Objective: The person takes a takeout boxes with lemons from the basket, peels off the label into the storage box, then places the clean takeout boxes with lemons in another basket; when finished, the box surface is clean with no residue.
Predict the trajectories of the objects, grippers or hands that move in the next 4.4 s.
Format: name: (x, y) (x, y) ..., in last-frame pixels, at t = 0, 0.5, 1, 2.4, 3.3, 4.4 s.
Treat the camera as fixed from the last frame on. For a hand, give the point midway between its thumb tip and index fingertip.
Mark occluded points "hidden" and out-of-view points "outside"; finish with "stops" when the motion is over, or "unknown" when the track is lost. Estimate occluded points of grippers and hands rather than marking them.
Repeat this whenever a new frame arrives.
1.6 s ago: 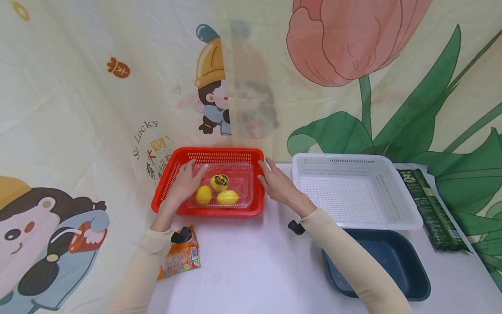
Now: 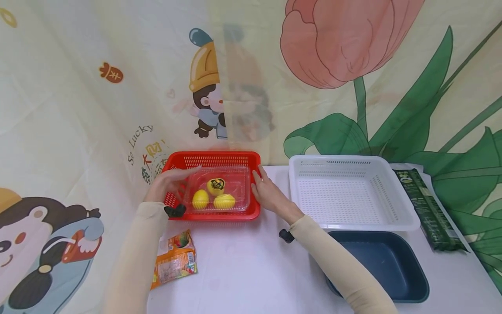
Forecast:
clear plastic takeout box with lemons: (217, 188) (217, 188) (217, 188) (213, 179) (210, 194) (216, 248)
round black and gold sticker label: (218, 184) (218, 185) (219, 184) (213, 172) (210, 188) (215, 242)
left hand: (196, 172) (198, 176) (201, 174) (194, 164) (188, 170) (189, 216)

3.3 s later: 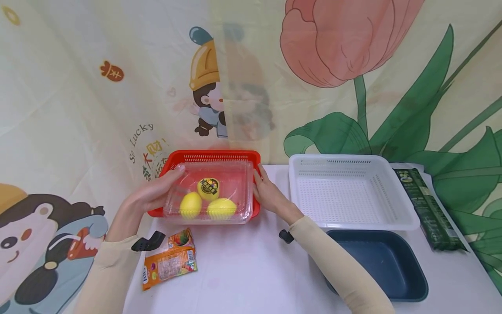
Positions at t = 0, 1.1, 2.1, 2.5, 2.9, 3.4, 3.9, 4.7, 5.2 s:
clear plastic takeout box with lemons: (210, 193) (216, 247) (231, 264) stops
round black and gold sticker label: (209, 187) (214, 240) (230, 260) (232, 259) (232, 259) (232, 259) (232, 259) (232, 259) hidden
left hand: (188, 169) (189, 215) (197, 235) (199, 235) (202, 234) stops
right hand: (249, 177) (252, 177) (251, 176) (251, 177) (251, 176) (250, 177) (238, 185) (221, 252) (225, 262)

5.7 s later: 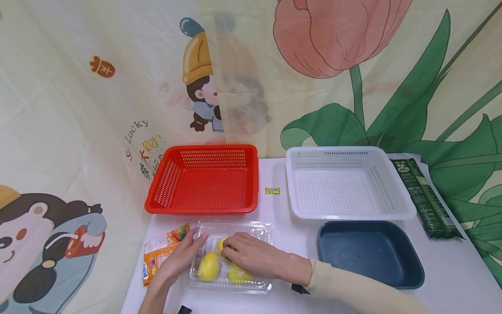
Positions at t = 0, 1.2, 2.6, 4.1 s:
round black and gold sticker label: hidden (256, 229) (360, 233) (357, 245)
right hand: (226, 258) (258, 235) (363, 236) (358, 249)

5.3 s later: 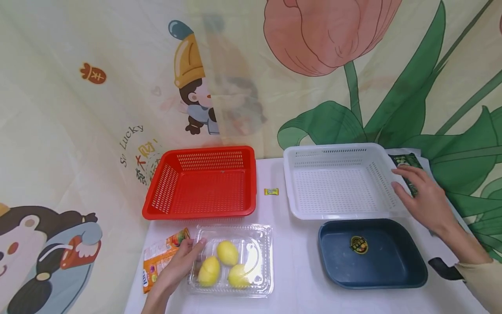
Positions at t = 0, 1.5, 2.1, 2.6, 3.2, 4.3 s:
clear plastic takeout box with lemons: (231, 259) (230, 260) (233, 266) (242, 259) (296, 215) (346, 170)
left hand: (201, 243) (200, 241) (203, 238) (212, 223) (257, 181) (308, 152)
right hand: (394, 179) (392, 167) stops

